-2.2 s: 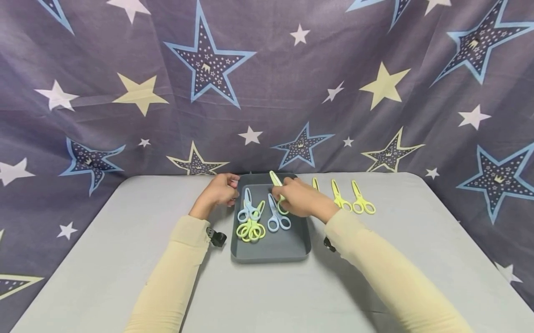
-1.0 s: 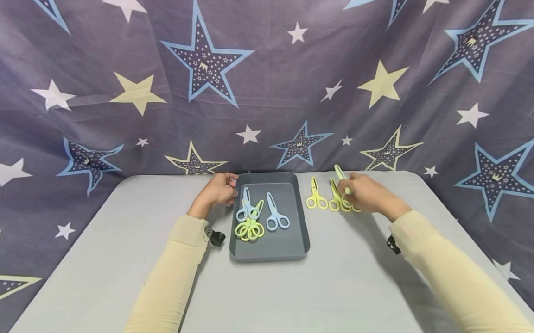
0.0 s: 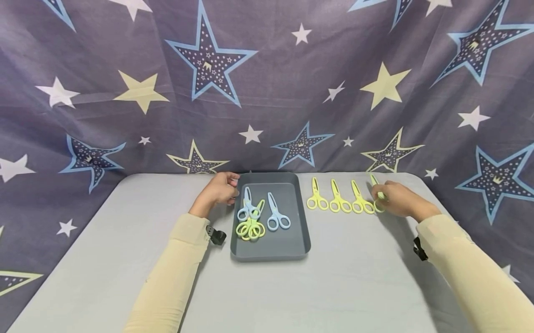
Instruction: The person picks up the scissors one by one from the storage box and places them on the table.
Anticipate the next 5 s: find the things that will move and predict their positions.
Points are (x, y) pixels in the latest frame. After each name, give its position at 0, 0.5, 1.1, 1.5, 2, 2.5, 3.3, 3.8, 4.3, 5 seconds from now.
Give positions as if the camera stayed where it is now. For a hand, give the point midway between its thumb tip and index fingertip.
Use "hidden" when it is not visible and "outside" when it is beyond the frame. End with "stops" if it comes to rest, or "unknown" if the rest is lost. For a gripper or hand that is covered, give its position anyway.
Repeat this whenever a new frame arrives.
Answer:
right hand: (366, 201) (369, 204) (366, 204) (365, 200) (358, 191) (336, 189) (295, 200) (278, 204) (266, 208) (262, 218)

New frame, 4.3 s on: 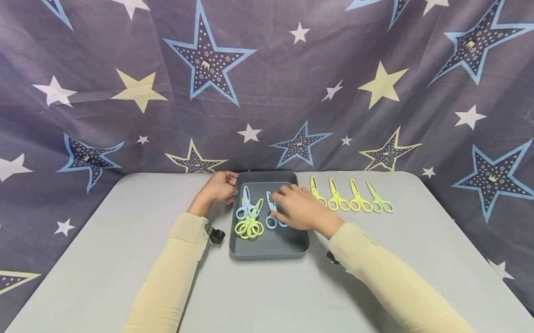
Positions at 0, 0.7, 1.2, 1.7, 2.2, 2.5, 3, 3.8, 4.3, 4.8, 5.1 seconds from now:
light blue scissors: (273, 212) (272, 212) (272, 212) (272, 212) (272, 213) (272, 213) (274, 208) (287, 201) (305, 203) (320, 211) (322, 219)
right hand: (265, 207) (261, 216) (262, 219) (264, 220) (265, 222) (265, 222) (267, 218) (280, 212) (300, 214) (312, 221) (313, 227)

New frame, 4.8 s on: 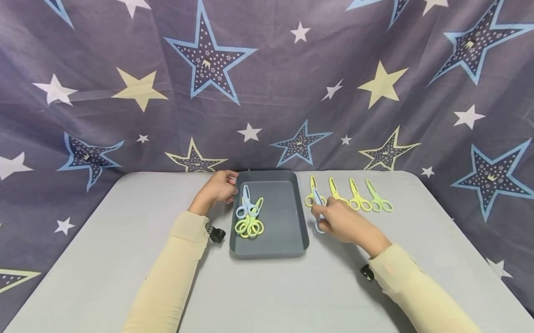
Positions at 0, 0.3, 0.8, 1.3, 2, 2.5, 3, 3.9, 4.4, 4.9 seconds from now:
light blue scissors: (320, 210) (322, 218) (321, 227) (322, 228) (322, 228) (322, 218) stops
right hand: (312, 220) (313, 226) (315, 235) (314, 236) (313, 236) (309, 223) (297, 212) (260, 202) (243, 203) (234, 210)

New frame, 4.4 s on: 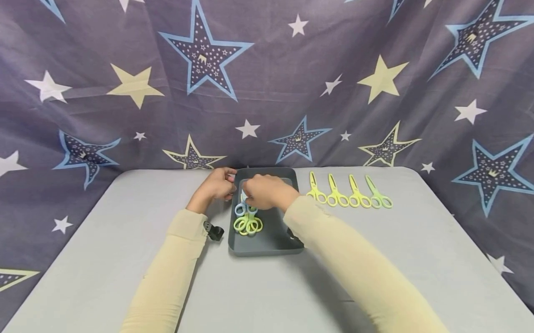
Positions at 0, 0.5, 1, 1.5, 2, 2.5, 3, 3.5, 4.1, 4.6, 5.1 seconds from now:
light blue scissors: (244, 203) (243, 196) (247, 196) (249, 195) (250, 196) (252, 196) (254, 196) (254, 197) (261, 194) (268, 192) (280, 193)
light green scissors: (249, 218) (249, 218) (251, 222) (257, 221) (261, 221) (267, 223) (272, 224) (272, 218) stops
right hand: (242, 201) (232, 208) (238, 210) (238, 206) (240, 208) (245, 210) (245, 209) (245, 207) (254, 204) (261, 201) (271, 201)

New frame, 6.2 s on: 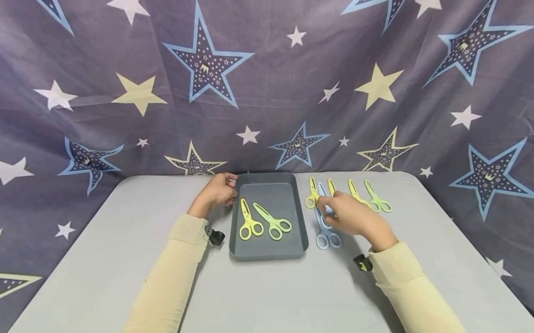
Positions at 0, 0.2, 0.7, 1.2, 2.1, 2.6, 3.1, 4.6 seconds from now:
light blue scissors: (325, 206) (332, 208) (343, 223) (343, 228) (346, 233) stops
right hand: (316, 216) (322, 218) (336, 229) (339, 235) (339, 239) (332, 227) (320, 214) (264, 217)

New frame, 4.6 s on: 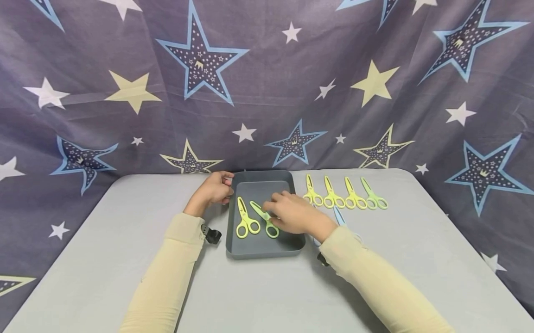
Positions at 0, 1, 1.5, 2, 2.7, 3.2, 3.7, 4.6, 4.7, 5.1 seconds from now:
light green scissors: (267, 218) (266, 219) (266, 220) (267, 218) (272, 210) (294, 204) (318, 207) (360, 216) (361, 217) (367, 223)
right hand: (261, 216) (259, 226) (259, 229) (260, 227) (266, 220) (288, 214) (313, 215) (352, 225) (353, 227) (358, 233)

